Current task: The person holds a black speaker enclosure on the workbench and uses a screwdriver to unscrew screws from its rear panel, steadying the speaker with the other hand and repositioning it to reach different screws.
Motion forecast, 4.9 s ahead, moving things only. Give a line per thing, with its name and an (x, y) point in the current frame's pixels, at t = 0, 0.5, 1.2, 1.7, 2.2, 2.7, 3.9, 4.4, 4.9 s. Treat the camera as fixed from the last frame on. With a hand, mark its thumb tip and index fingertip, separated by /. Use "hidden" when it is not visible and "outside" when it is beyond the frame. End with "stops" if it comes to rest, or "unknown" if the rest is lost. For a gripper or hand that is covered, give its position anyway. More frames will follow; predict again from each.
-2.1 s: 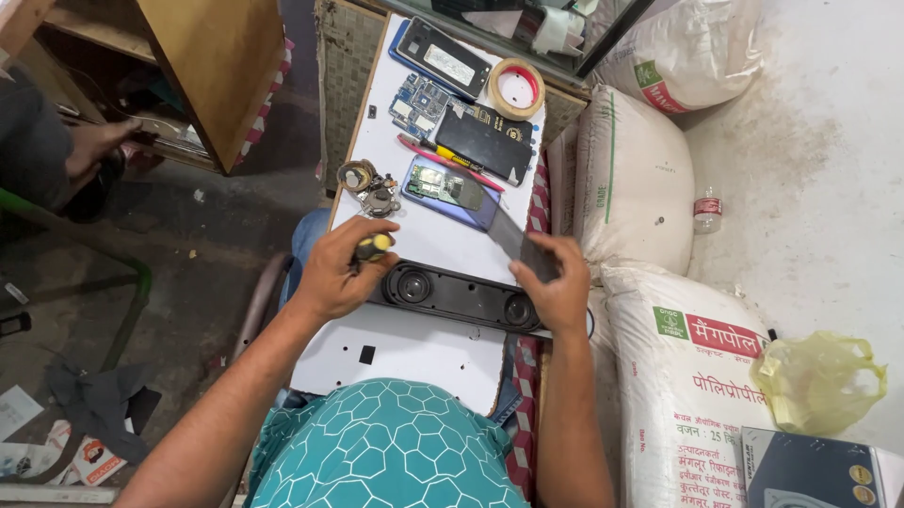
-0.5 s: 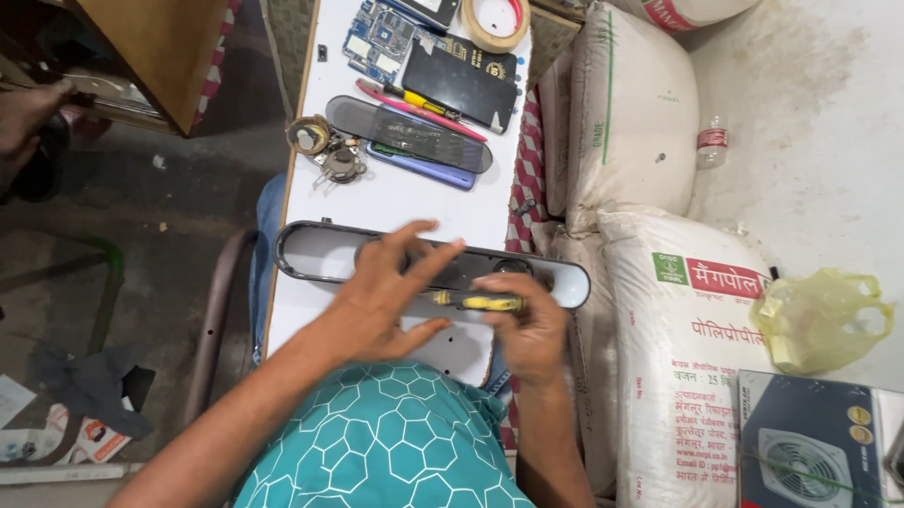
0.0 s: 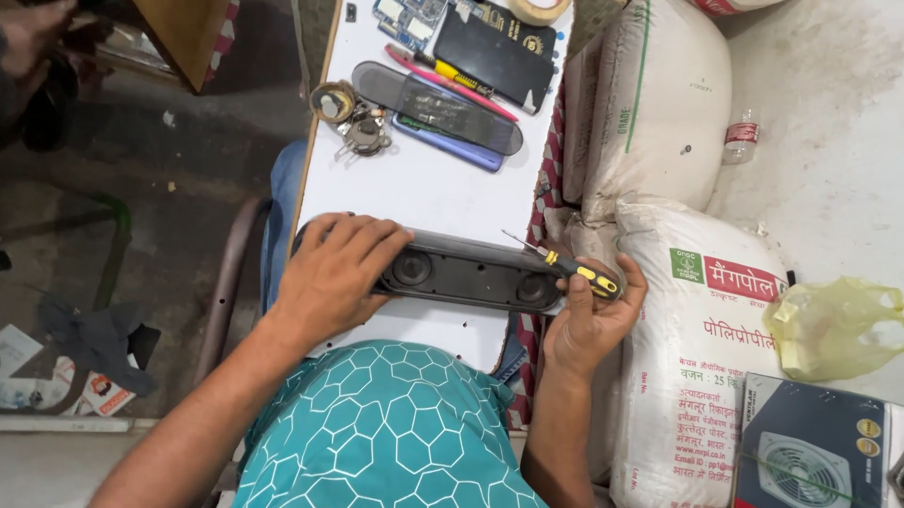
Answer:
yellow and black screwdriver: (569, 267) (572, 271) (560, 282) (513, 277) (490, 265) (474, 250) (469, 233) (462, 244) (468, 238)
left hand: (385, 301)/(406, 235) (391, 302)/(414, 243) (396, 298)/(409, 227) (395, 299)/(407, 218) (394, 299)/(407, 204) (396, 299)/(412, 207) (401, 294)/(411, 218) stops
right hand: (580, 277)/(620, 260) (580, 282)/(645, 283) (571, 292)/(632, 289) (513, 286)/(562, 279) (483, 266)/(512, 257) (463, 249)/(478, 229) (442, 238)/(479, 217) (441, 243)/(473, 231) (442, 243)/(479, 230)

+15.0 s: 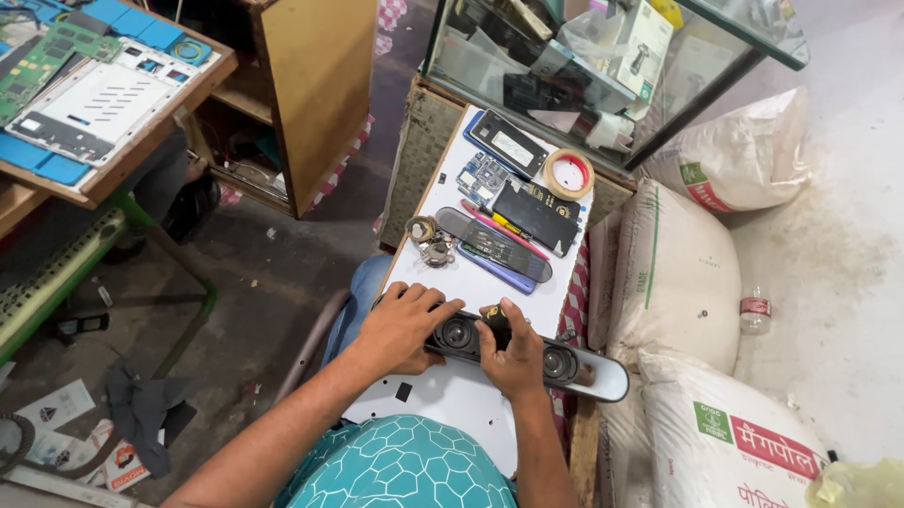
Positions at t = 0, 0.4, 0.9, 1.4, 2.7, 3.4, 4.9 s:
black oblong speaker enclosure: (497, 347) (500, 347) (494, 347) (497, 348) (487, 331) (490, 319) (491, 319)
yellow and black screwdriver: (494, 319) (510, 323) (530, 334) (513, 336) (483, 306) (490, 290) (490, 292)
left hand: (436, 367)/(460, 303) (437, 366)/(462, 305) (436, 365)/(461, 306) (436, 367)/(459, 305) (426, 347)/(451, 279) (442, 339)/(452, 270) (464, 344)/(473, 281)
right hand: (480, 327)/(506, 302) (490, 326)/(526, 308) (505, 333)/(556, 324) (488, 333)/(527, 321) (466, 303)/(491, 291) (476, 294)/(499, 269) (471, 291)/(502, 268)

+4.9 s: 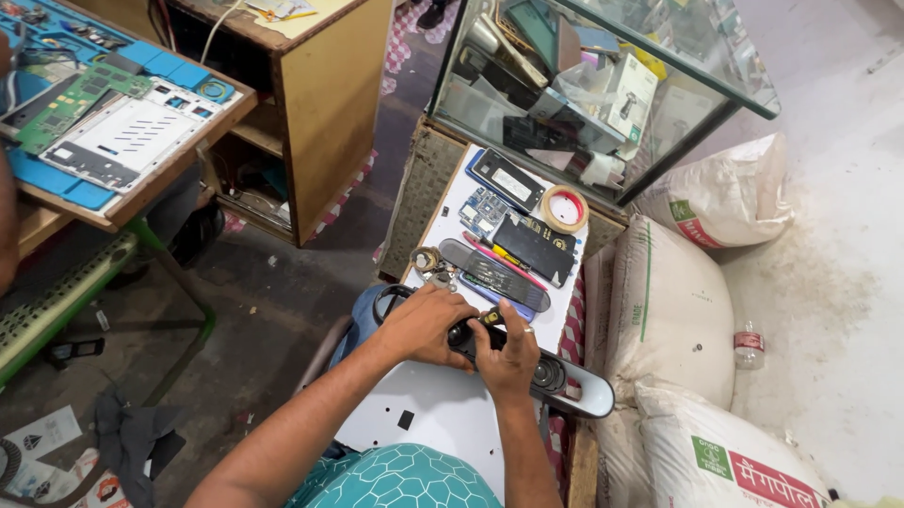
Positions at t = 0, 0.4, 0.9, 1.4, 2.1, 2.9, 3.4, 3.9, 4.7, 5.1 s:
yellow and black screwdriver: (492, 323) (492, 319) (486, 322) (491, 322) (490, 323) (601, 388) (581, 381) (555, 359) (554, 347) (553, 347)
right hand: (472, 322)/(503, 300) (473, 322)/(502, 299) (470, 327)/(497, 304) (474, 325)/(496, 304) (471, 324)/(496, 303) (583, 383)/(651, 389) (554, 376)/(610, 376) (534, 357)/(568, 344) (536, 346)/(567, 330) (531, 345)/(571, 331)

